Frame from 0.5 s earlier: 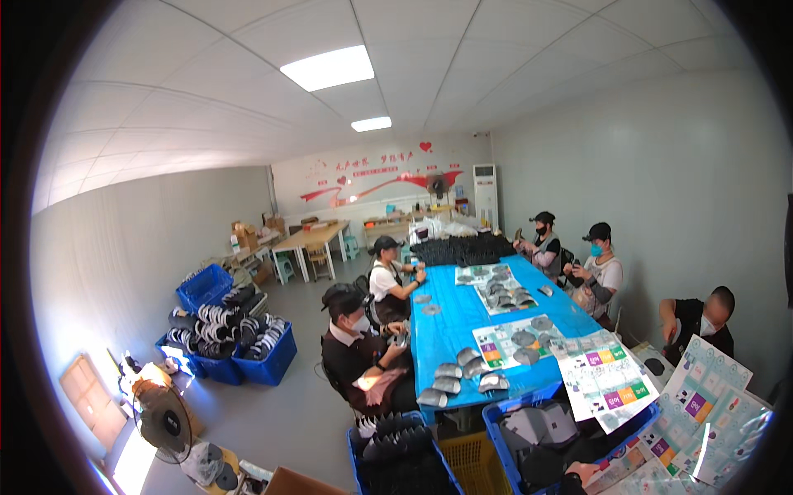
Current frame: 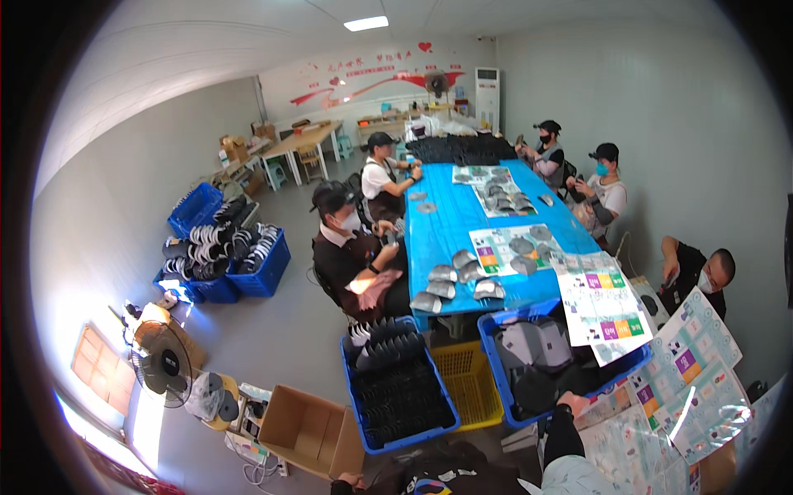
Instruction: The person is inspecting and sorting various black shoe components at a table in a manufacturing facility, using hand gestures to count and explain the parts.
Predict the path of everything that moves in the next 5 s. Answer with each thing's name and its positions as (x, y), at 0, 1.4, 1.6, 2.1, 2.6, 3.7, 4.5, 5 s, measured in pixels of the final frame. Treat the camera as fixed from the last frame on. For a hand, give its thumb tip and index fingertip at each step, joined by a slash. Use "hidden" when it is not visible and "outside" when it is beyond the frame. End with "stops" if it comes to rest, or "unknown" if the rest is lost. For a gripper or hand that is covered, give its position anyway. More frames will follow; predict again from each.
left hand: (366, 468)/(368, 475) (361, 396)/(363, 379) (371, 409)/(377, 398) (357, 429)/(359, 423) (354, 406)/(395, 402) (350, 450)/(352, 457) (359, 437)/(359, 438) (355, 460)/(352, 462)
right hand: (570, 394)/(574, 400) (427, 476)/(491, 357) outside (441, 416)/(446, 406) (509, 437)/(503, 441) (576, 382)/(595, 384) (574, 387)/(600, 385) (533, 361)/(543, 342)

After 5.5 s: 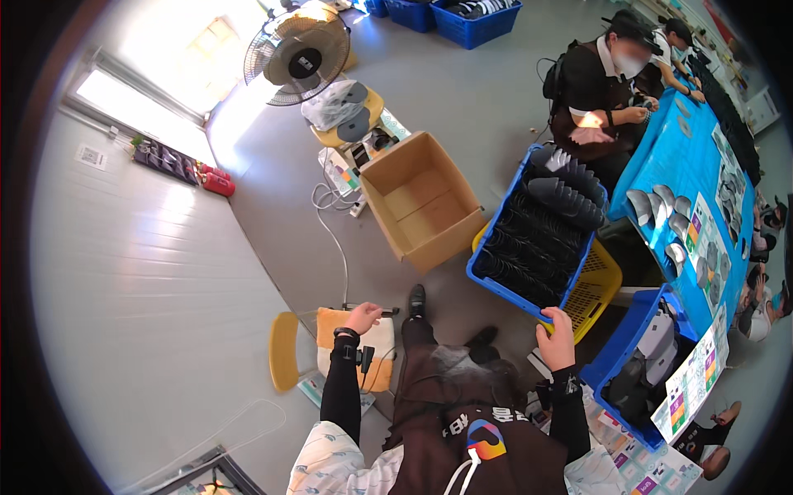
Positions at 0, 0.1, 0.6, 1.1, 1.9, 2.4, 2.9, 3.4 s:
left hand: (381, 307)/(379, 308) (373, 303)/(373, 306) (426, 222)/(474, 253) (444, 272)/(440, 260) (398, 245)/(397, 235) (433, 269)/(432, 258) (399, 274)/(399, 268) (401, 267)/(402, 264)
right hand: (543, 323)/(547, 310) (519, 316)/(525, 296) (388, 307)/(395, 307) (517, 298)/(519, 300) (538, 290)/(546, 277) (550, 221)/(567, 194) (562, 218)/(570, 188) (550, 244)/(553, 214)

